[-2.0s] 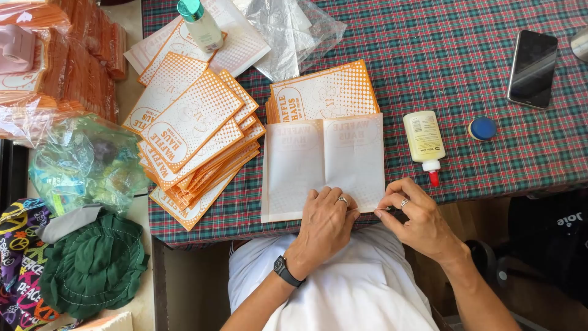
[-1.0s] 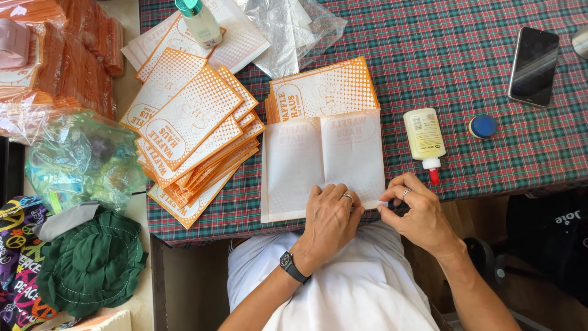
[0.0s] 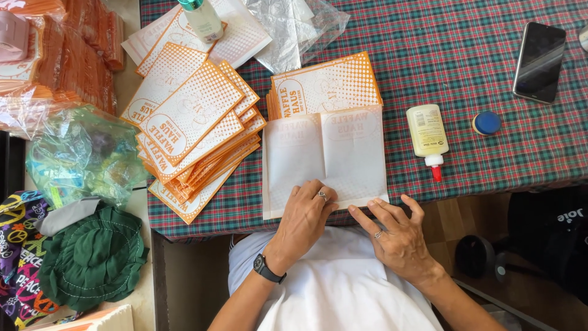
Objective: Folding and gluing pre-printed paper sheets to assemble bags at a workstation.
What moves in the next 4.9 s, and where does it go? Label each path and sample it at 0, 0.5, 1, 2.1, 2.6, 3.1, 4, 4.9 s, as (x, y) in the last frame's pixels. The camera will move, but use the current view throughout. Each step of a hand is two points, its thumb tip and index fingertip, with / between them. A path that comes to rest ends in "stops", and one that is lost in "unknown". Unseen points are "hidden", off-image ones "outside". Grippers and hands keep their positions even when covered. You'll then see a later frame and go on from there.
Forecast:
orange and white printed paper bag sheet: (324, 162) (324, 161) (323, 164) (319, 153) (316, 140) (313, 143) stops
glue bottle with red nozzle: (427, 134) (427, 134) (427, 134) (427, 134) (427, 134) (435, 125) (409, 141) (427, 181)
left hand: (333, 199)/(332, 202) (315, 204)/(343, 210) (322, 204)/(340, 208) (345, 173)/(358, 163) (348, 171)/(344, 156) (356, 191)/(347, 157) (359, 210)/(348, 151) (356, 196)/(347, 151)
right hand: (368, 219)/(353, 210) (409, 211)/(393, 201) (376, 178)/(384, 172) (373, 119)/(367, 128) (428, 134)/(449, 113) (429, 140)/(444, 117) (399, 153)/(418, 139) (426, 193)/(440, 173)

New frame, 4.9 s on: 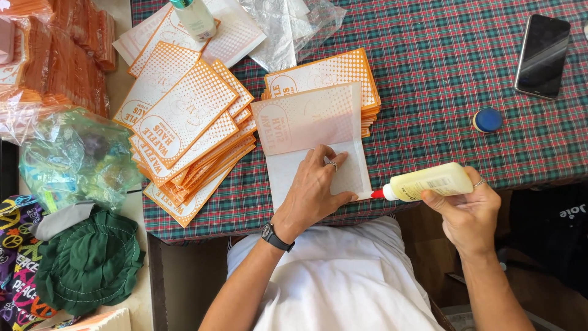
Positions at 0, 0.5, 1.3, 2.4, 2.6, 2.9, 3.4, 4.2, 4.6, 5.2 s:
orange and white printed paper bag sheet: (311, 147) (313, 146) (314, 144) (325, 175) stops
glue bottle with red nozzle: (427, 184) (377, 194) (423, 137) (433, 136) stops
left hand: (355, 198)/(346, 153) (323, 190)/(340, 158) (337, 170)/(346, 159) (327, 205)/(335, 199) (326, 208)/(335, 203) (325, 208)/(334, 203) (326, 208)/(330, 203) (299, 213)/(303, 211) stops
right hand: (426, 194)/(441, 174) (374, 205)/(389, 190) (432, 138)/(454, 123) (383, 192)/(378, 189) (377, 197)/(370, 196) (376, 197)/(371, 199) (375, 195)/(370, 196) (374, 197)/(369, 197) (380, 200)/(375, 197) (375, 197)/(371, 195)

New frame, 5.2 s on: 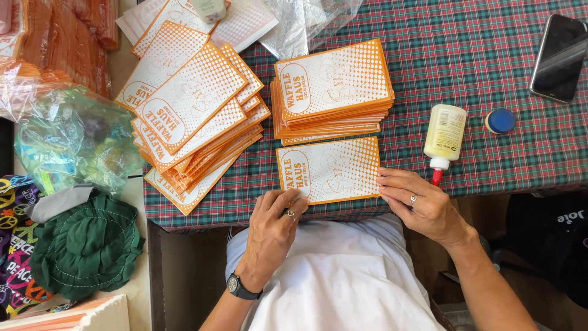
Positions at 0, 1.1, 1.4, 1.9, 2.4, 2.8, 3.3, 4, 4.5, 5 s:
orange and white printed paper bag sheet: (329, 171) (336, 183) (336, 186) (339, 188) (338, 180) (323, 171) stops
left hand: (301, 205)/(306, 202) (292, 203)/(293, 197) (292, 205)/(294, 199) (294, 211)/(288, 199) (274, 200)/(280, 192) (297, 201)/(284, 179) (313, 205)/(316, 203) (351, 211)/(365, 200) (349, 170)/(353, 153) (280, 170)/(273, 151)
right hand: (381, 194)/(377, 191) (390, 196)/(393, 187) (393, 200)/(397, 194) (403, 188)/(407, 182) (412, 182)/(415, 185) (370, 202)/(365, 198) (371, 201)/(367, 199) (396, 158)/(377, 156) (362, 175)/(359, 148) (361, 178)/(360, 148)

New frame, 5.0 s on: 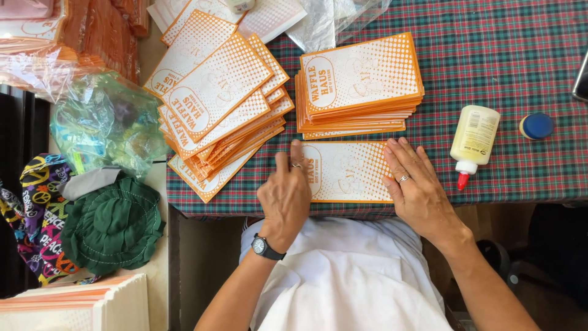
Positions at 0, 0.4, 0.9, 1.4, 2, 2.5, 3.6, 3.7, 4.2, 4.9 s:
orange and white printed paper bag sheet: (345, 172) (343, 171) (345, 177) (327, 175) (215, 94) stops
orange and white printed paper bag sheet: (361, 74) (361, 74) (361, 74) (358, 76) (355, 165) (357, 167) (370, 162) (372, 161) (367, 165) (367, 166)
left hand: (299, 166)/(293, 146) (346, 198)/(290, 152) (345, 221)/(306, 153) (289, 179)/(315, 156) (329, 159)/(329, 141) (349, 171)/(349, 164) (318, 182)/(330, 176) (320, 178)/(333, 177) (323, 182)/(313, 189) (327, 198)/(326, 180)
right hand: (382, 178)/(383, 147) (369, 198)/(384, 149) (393, 174)/(411, 130) (388, 111)/(377, 105) (414, 183)/(406, 161) (435, 180)/(422, 159) (424, 177)/(402, 171) (402, 188)/(382, 175) (351, 213)/(328, 195) (346, 212)/(325, 199)

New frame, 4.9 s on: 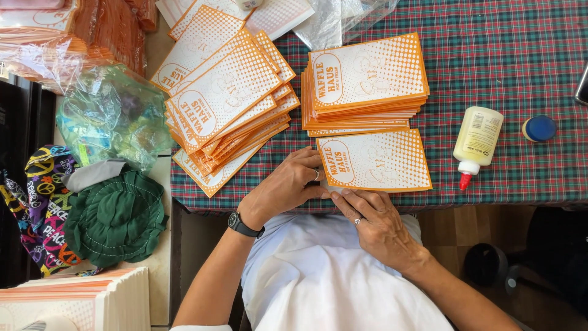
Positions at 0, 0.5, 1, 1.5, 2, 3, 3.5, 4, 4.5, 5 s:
orange and white printed paper bag sheet: (373, 164) (374, 162) (374, 162) (374, 161) (376, 161) (373, 136) (359, 139) stops
left hand: (332, 196)/(331, 178) (332, 199)/(331, 179) (330, 198)/(330, 180) (328, 198)/(328, 176) (331, 197)/(327, 176) (328, 195)/(343, 132) (384, 165)/(384, 143) (392, 193)/(384, 143) (387, 199)/(400, 142) (387, 200)/(397, 139)
right hand: (351, 209)/(330, 196) (367, 214)/(346, 199) (398, 214)/(400, 189) (408, 214)/(420, 189) (369, 212)/(366, 193) (399, 217)/(411, 191) (494, 157)/(501, 148) (480, 149)/(491, 125) (424, 187)/(410, 188) (425, 195)/(405, 190)

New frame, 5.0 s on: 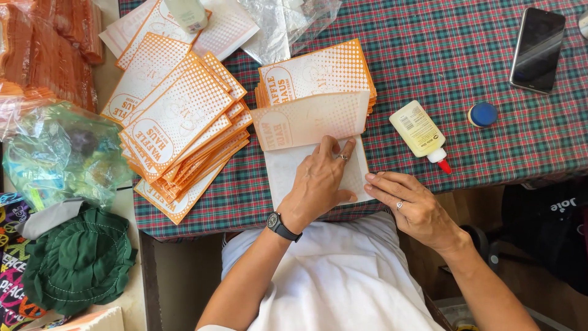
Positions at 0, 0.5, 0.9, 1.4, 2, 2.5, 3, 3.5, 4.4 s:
right hand: (383, 192)/(364, 190) (383, 195)/(365, 190) (383, 194)/(365, 191) (393, 170)/(371, 167) (396, 196)/(378, 204) (392, 192)/(367, 187) (390, 194)/(366, 191) (390, 163)/(362, 160) (436, 151)/(442, 132)

